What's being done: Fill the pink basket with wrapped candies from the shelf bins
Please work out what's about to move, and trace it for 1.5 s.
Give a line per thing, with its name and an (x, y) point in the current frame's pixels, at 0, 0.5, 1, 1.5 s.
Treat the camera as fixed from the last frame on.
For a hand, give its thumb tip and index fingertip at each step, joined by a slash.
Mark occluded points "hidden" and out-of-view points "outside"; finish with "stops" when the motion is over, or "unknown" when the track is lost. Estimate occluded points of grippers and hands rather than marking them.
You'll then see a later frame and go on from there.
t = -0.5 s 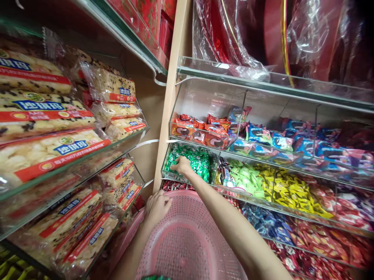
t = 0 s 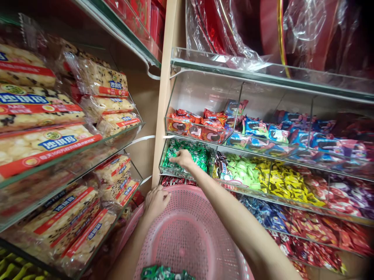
pink plastic basket: (182, 245) (184, 271) (189, 277) (196, 277)
handful of green wrapped candies: (174, 158) (187, 248) (184, 270) hidden
pile of green wrapped candies: (167, 274) outside outside outside
left hand: (170, 193)/(167, 200) (174, 194)/(169, 199) (177, 196)/(171, 201) (180, 198)/(174, 202)
right hand: (169, 160)/(175, 157) (188, 270)/(188, 255) outside/(183, 273) outside/(184, 277)

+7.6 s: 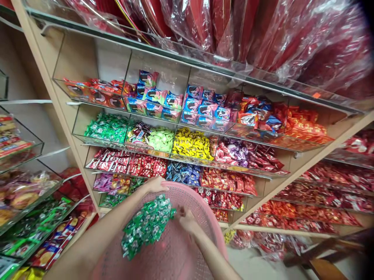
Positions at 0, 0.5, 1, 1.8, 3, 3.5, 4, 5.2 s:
pink plastic basket: (167, 247) (157, 250) (154, 250) (160, 231) (156, 232) (156, 233) (154, 233) (156, 228)
pile of green wrapped candies: (147, 225) (141, 229) (138, 230) (139, 220) stops
blue wrapped candy: hidden hidden hidden hidden (189, 173) (177, 190) (164, 206) (164, 206)
left hand: (168, 190)/(162, 189) (162, 192)/(157, 191) (160, 193)/(155, 193) (160, 185)/(154, 186) stops

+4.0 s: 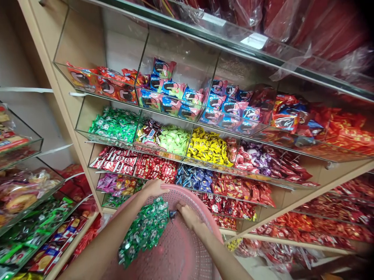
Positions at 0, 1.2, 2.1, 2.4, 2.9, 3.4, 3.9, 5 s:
blue wrapped candy: (173, 214) (174, 214) (172, 222) (171, 229) (171, 228) (170, 228) (172, 220) (172, 221)
blue wrapped candy: hidden (196, 178) (177, 218) (176, 214) (175, 216) (174, 217) (176, 212) (176, 212)
right hand: (180, 209)/(174, 211) (197, 174)/(196, 178) (181, 219)/(183, 225) (182, 216)/(184, 222) (184, 219)/(181, 222) (178, 240)/(175, 243) (178, 242)/(169, 241) (194, 180)/(191, 180)

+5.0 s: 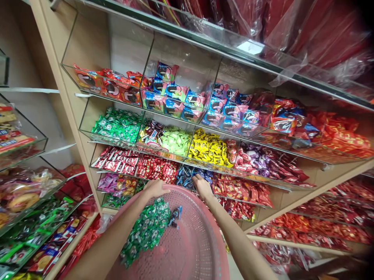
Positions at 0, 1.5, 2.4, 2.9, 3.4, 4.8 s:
blue wrapped candy: (193, 177) (186, 219) (181, 222) hidden hidden hidden
blue wrapped candy: hidden hidden hidden (184, 173) (190, 175) (174, 198)
right hand: (195, 181)/(192, 181) (194, 216)/(191, 217) (191, 205)/(189, 203) (185, 178)/(181, 176) (190, 175)/(188, 177) (174, 194)/(174, 196)

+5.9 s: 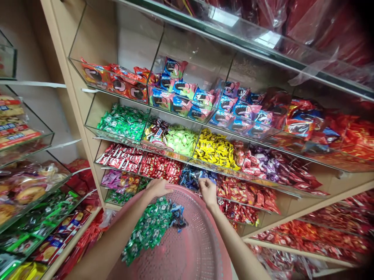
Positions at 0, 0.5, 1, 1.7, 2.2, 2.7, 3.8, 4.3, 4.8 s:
blue wrapped candy: (202, 180) (188, 211) (184, 215) hidden hidden hidden hidden hidden hidden
blue wrapped candy: hidden hidden hidden (188, 176) (192, 176) (197, 180) (178, 241) (183, 232) (183, 232)
right hand: (200, 178)/(199, 183) (193, 213)/(193, 220) (191, 216)/(187, 217) (188, 178)/(185, 174) (191, 174)/(189, 173) (196, 177)/(192, 176) (182, 232)/(181, 239) (192, 210)/(189, 215) unknown

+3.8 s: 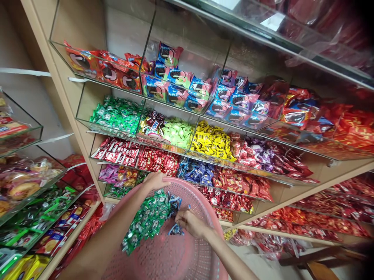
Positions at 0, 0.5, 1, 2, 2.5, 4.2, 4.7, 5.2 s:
pink plastic basket: (165, 240) (167, 239) (167, 238) (167, 237) (166, 239) (175, 239) (173, 231) (171, 224)
pile of green wrapped candies: (147, 219) (147, 219) (147, 219) (147, 219) (147, 219) (149, 230) (144, 226) (146, 220)
blue wrapped candy: (176, 229) (181, 221) (181, 221) (181, 223) (181, 224) hidden hidden hidden
blue wrapped candy: hidden hidden hidden (184, 176) (186, 191) hidden hidden hidden
left hand: (171, 183)/(164, 182) (171, 183)/(164, 183) (172, 183)/(164, 182) (171, 183)/(165, 181) (172, 183)/(164, 180) (166, 186)/(158, 187) (153, 185)/(144, 187) (153, 184)/(146, 185)
right hand: (180, 221)/(179, 227) (189, 200)/(187, 205) unknown

